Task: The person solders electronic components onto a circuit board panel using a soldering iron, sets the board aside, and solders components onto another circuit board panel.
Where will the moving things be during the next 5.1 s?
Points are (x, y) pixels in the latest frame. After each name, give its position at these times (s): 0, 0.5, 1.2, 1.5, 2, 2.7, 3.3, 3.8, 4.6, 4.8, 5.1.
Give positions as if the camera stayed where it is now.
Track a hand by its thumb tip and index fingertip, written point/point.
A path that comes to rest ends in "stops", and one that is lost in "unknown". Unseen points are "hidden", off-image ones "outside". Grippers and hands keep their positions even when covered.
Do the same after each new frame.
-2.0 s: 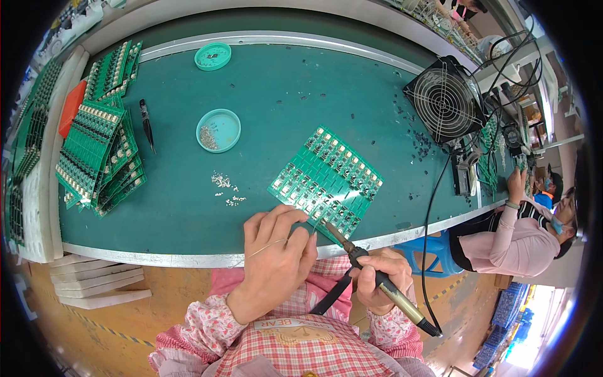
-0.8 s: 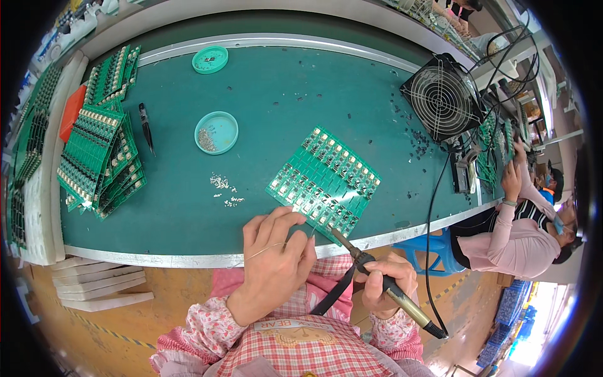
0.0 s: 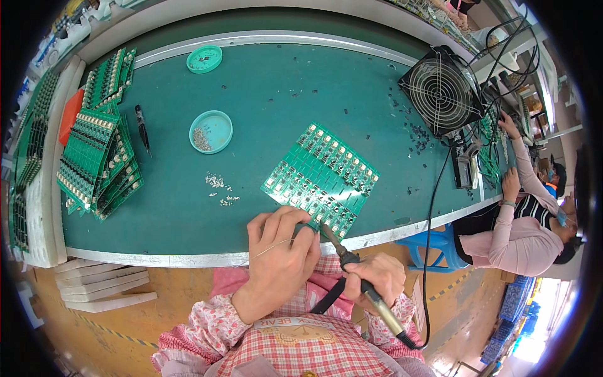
soldering iron: (365, 286) (383, 284) (394, 254) (357, 289) (403, 259) (401, 238) (403, 269) (389, 278) (384, 287) (395, 271) (358, 246)
thin solder wire: (282, 241) (281, 242) (283, 238) (282, 239) (283, 239) (283, 236) (290, 243) (289, 240) (288, 239) (292, 240) (302, 249)
left hand: (312, 238)/(306, 241) (310, 240)/(305, 241) (311, 237)/(306, 239) (311, 238)/(306, 239) (311, 239)/(307, 239) (314, 234)/(308, 236) (316, 245)/(312, 246) (317, 241)/(313, 241) (313, 240)/(310, 242) (317, 246)/(313, 246) (334, 260)/(328, 254)
right hand: (343, 270)/(351, 263) (355, 267)/(362, 264) (367, 238)/(375, 242) (338, 272)/(344, 265) (375, 245)/(382, 246) (372, 224)/(377, 229) (390, 255)/(389, 253) (363, 265)/(373, 260) (361, 270)/(367, 268) (372, 258)/(381, 253) (347, 263)/(341, 249)

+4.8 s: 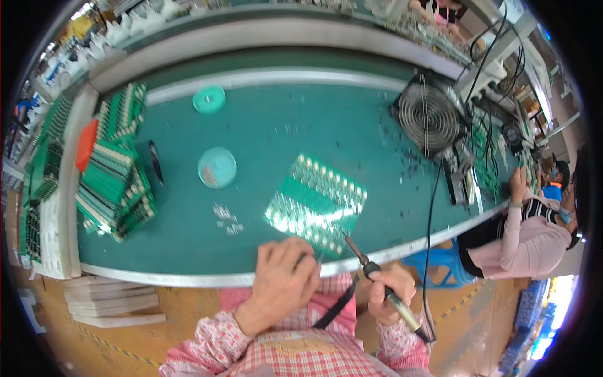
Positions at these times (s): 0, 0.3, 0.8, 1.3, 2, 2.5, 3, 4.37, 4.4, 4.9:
soldering iron: (386, 290) (353, 269) (364, 247) (348, 262) (362, 236) (355, 230) (361, 235) (372, 290) (372, 290) (357, 299)
left hand: (314, 270)/(310, 270) (330, 282)/(324, 277) (314, 272)/(306, 275) (319, 279)/(314, 278) (313, 272)/(304, 273) (312, 263)/(304, 266) (310, 268)/(304, 271) (315, 260)/(309, 262) stops
right hand: (365, 279)/(371, 274) (344, 285)/(337, 273) (341, 258)/(355, 236) (332, 276)/(331, 265) (335, 256)/(350, 225) (327, 248)/(344, 213) (335, 250)/(354, 218) (351, 277)/(358, 274) (351, 277)/(358, 274) (341, 284)/(345, 280)

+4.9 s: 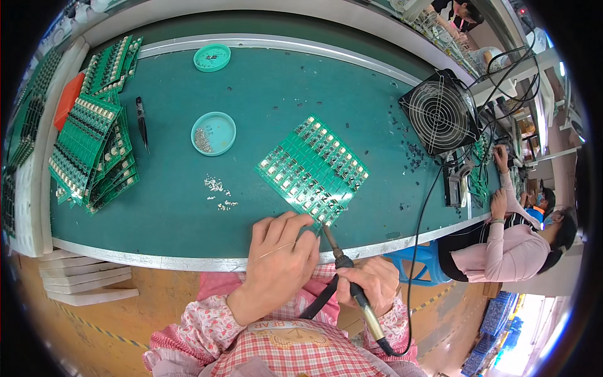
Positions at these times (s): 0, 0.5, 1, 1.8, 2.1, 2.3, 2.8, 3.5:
soldering iron: (355, 289) (398, 283) (472, 209) (389, 284) (382, 282) (378, 282) (356, 291) (375, 200)
left hand: (312, 243)/(306, 243) (311, 245)/(306, 246) (298, 244)/(295, 243) (311, 244)/(308, 248) (311, 244)/(309, 248) (312, 244)/(309, 246) (312, 245)/(309, 246) (307, 247)/(302, 248)
right hand: (339, 272)/(345, 269) (380, 269)/(386, 266) (470, 188)/(473, 183) (366, 273)/(374, 266) (358, 273)/(365, 266) (355, 271)/(362, 266) (343, 277)/(347, 275) (361, 203)/(372, 181)

